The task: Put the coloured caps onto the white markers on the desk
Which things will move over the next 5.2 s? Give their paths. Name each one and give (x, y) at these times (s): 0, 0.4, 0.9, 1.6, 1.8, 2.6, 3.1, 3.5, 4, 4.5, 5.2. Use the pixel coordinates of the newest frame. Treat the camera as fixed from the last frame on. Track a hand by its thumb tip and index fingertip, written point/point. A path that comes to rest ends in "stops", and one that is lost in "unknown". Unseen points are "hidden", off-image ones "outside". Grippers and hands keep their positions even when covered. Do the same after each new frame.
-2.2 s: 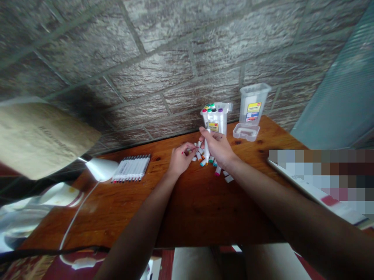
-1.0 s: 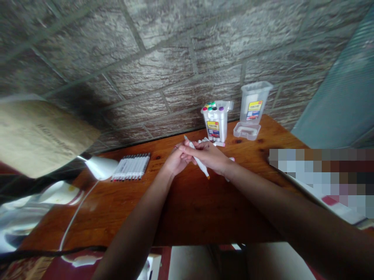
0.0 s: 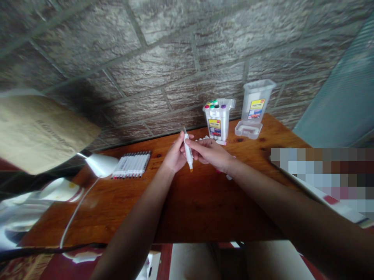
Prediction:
white dual-tip marker: (188, 149) (182, 144) (175, 140) (177, 142) (178, 144) (170, 140) (171, 142) (171, 143) (170, 143) (173, 146) (174, 146)
white marker cap with orange end: hidden hidden hidden hidden hidden (189, 146) (183, 157) (183, 163) (184, 162) (184, 163) (183, 159)
left hand: (183, 127)/(191, 139) (176, 126)/(182, 140) (169, 125)/(176, 137) (170, 125)/(177, 140) (171, 125)/(179, 140) (162, 128)/(171, 138) (162, 126)/(172, 138) (162, 126)/(172, 139) (162, 124)/(171, 141) (164, 124)/(171, 142) (167, 126)/(171, 142)
right hand: (186, 138)/(186, 156) (194, 138)/(194, 144) (196, 151)/(196, 154) (197, 154)/(198, 153) (198, 154)/(198, 152) (189, 149)/(187, 147) (182, 163)/(181, 157) (182, 171)/(181, 165) (183, 173)/(183, 164) (182, 174)/(181, 165) (179, 172)/(182, 168)

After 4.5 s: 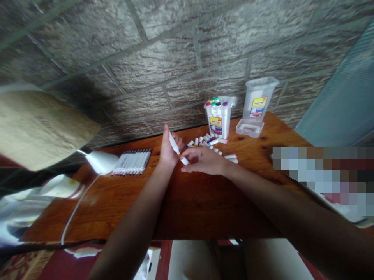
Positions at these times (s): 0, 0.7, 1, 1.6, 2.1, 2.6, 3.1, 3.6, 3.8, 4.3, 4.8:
white dual-tip marker: (174, 143) (175, 143) (179, 143) (183, 142) (182, 142) (182, 139) (181, 140) (177, 139) (177, 139) (184, 144) (190, 142)
white marker cap with orange end: (185, 161) (184, 157) (185, 155) (186, 154) (188, 154) (187, 150) (187, 150) (184, 150) (184, 150) (192, 160) (200, 155)
left hand: (165, 121)/(172, 139) (167, 123)/(172, 140) (175, 124)/(178, 140) (185, 128)/(184, 143) (180, 125)/(183, 141) (179, 125)/(185, 140) (176, 125)/(183, 140) (181, 126)/(178, 144) (180, 126)/(179, 144) (188, 129)/(188, 146) (189, 128)/(203, 137)
right hand: (182, 171)/(181, 163) (179, 169)/(183, 165) (179, 165)/(181, 164) (179, 160)/(183, 163) (178, 159)/(182, 156) (178, 157)/(181, 154) (180, 157)/(181, 153) (179, 155)/(181, 157) (179, 157)/(181, 154) (182, 146)/(186, 153) (187, 135)/(193, 148)

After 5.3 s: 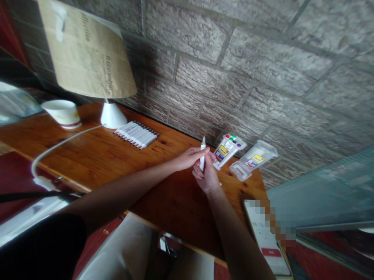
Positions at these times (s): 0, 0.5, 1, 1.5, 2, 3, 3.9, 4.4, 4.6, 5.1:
white dual-tip marker: (202, 155) (202, 156) (202, 154) (203, 156) (195, 144) (198, 152) (200, 153) stops
white marker cap with orange end: (202, 167) (202, 167) (203, 167) (203, 167) (199, 157) (188, 166) hidden hidden hidden hidden
left hand: (212, 149)/(213, 161) (209, 147)/(213, 160) (210, 147)/(214, 159) (210, 146)/(215, 162) (199, 131)/(199, 144) (211, 152)/(199, 158) (211, 155)/(200, 162) (213, 159)/(203, 165) (213, 160)/(203, 165) (211, 161)/(208, 162)
right hand: (205, 150)/(200, 160) (205, 149)/(200, 159) (205, 150)/(201, 159) (206, 149)/(200, 160) (209, 150)/(205, 156) (205, 168)/(201, 165) unknown

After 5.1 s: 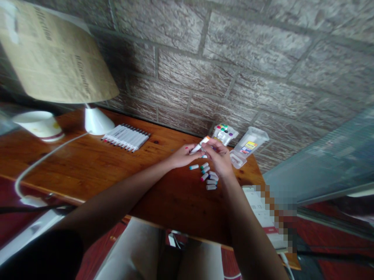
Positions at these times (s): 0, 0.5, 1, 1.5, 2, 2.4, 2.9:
white dual-tip marker: (196, 149) (197, 149) (197, 148) (196, 148) (197, 147) (203, 145) (206, 146)
white marker cap with orange end: (205, 141) (205, 143) (205, 143) (205, 143) (207, 142) (211, 135) (214, 137)
right hand: (202, 145)/(204, 142) (198, 149)/(199, 141) (207, 141)/(206, 137) (204, 143)/(208, 140) (200, 147)/(201, 147) (205, 143)/(205, 140) (224, 136)/(207, 135)

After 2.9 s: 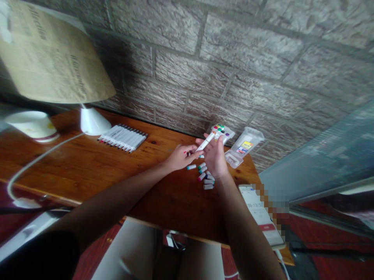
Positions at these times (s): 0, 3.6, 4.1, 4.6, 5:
white dual-tip marker: (203, 145) (211, 157) (209, 158) stops
white marker cap with orange end: (211, 136) (220, 146) (219, 147) stops
right hand: (221, 135)/(204, 135) (225, 140)/(215, 151) (223, 139)/(214, 151) stops

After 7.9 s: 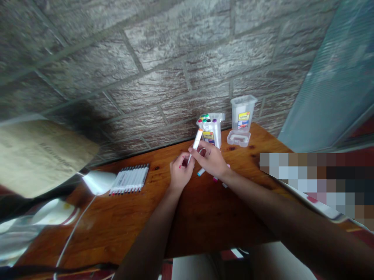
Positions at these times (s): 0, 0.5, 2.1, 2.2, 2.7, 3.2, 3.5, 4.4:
white dual-tip marker: (195, 146) (197, 141) (211, 123) (211, 122) hidden hidden hidden hidden
white marker cap with orange end: (189, 160) (186, 153) hidden hidden hidden hidden hidden hidden
white marker cap with orange end: (199, 134) (208, 130) (212, 112) (211, 112) (212, 118) stops
left hand: (193, 157)/(192, 161) (190, 155)/(190, 153) (184, 153)/(185, 152) (184, 152)/(185, 152) (185, 153)/(186, 153) (185, 153)/(187, 153) (186, 152)/(188, 153) (180, 157)/(179, 155)
right hand: (189, 150)/(192, 153) (194, 142)/(196, 137) (213, 117)/(209, 111) (213, 118)/(210, 112) (213, 118)/(211, 118) (215, 109)/(213, 110) (197, 107)/(201, 115) (194, 156)/(202, 163)

